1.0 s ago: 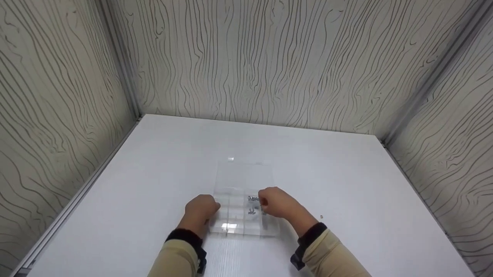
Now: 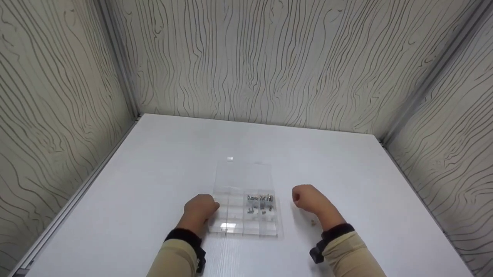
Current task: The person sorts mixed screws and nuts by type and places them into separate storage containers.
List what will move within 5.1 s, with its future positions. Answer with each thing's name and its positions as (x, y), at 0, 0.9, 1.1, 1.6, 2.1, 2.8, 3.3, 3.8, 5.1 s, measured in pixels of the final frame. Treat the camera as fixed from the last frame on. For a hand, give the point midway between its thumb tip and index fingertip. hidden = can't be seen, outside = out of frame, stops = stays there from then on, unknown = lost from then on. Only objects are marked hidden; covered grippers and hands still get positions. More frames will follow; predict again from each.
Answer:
right hand: (302, 209) (328, 220) (324, 218) (292, 201) (260, 200) (274, 199) (305, 211) (319, 225) (264, 211)

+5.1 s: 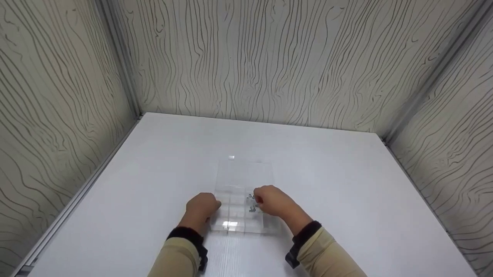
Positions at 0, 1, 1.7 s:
right hand: (265, 210) (291, 207) (323, 219)

